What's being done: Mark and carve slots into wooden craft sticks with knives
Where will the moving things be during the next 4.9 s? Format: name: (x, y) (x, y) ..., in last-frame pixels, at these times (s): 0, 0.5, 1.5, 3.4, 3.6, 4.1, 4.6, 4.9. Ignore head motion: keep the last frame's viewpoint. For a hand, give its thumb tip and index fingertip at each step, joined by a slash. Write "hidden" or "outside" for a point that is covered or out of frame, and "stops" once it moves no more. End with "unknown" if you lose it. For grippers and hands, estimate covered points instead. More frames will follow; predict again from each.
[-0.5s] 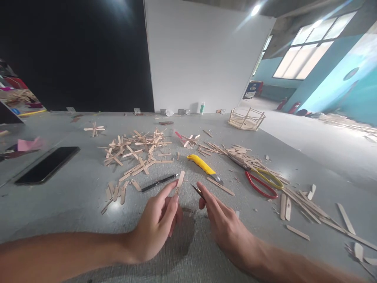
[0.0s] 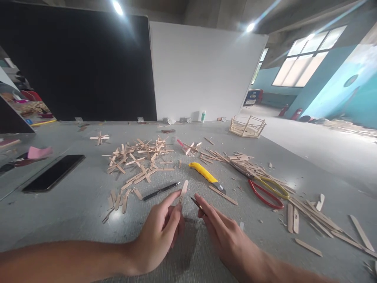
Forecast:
slim brown-gold craft knife: (199, 205) (194, 207) (190, 204) (210, 217) stops
right hand: (208, 221)/(195, 197) (207, 225)/(193, 205) (206, 221)/(189, 202) (250, 245)/(207, 216) (237, 166)/(212, 181) (236, 167)/(225, 197) (227, 175)/(214, 199) (208, 195)/(207, 212)

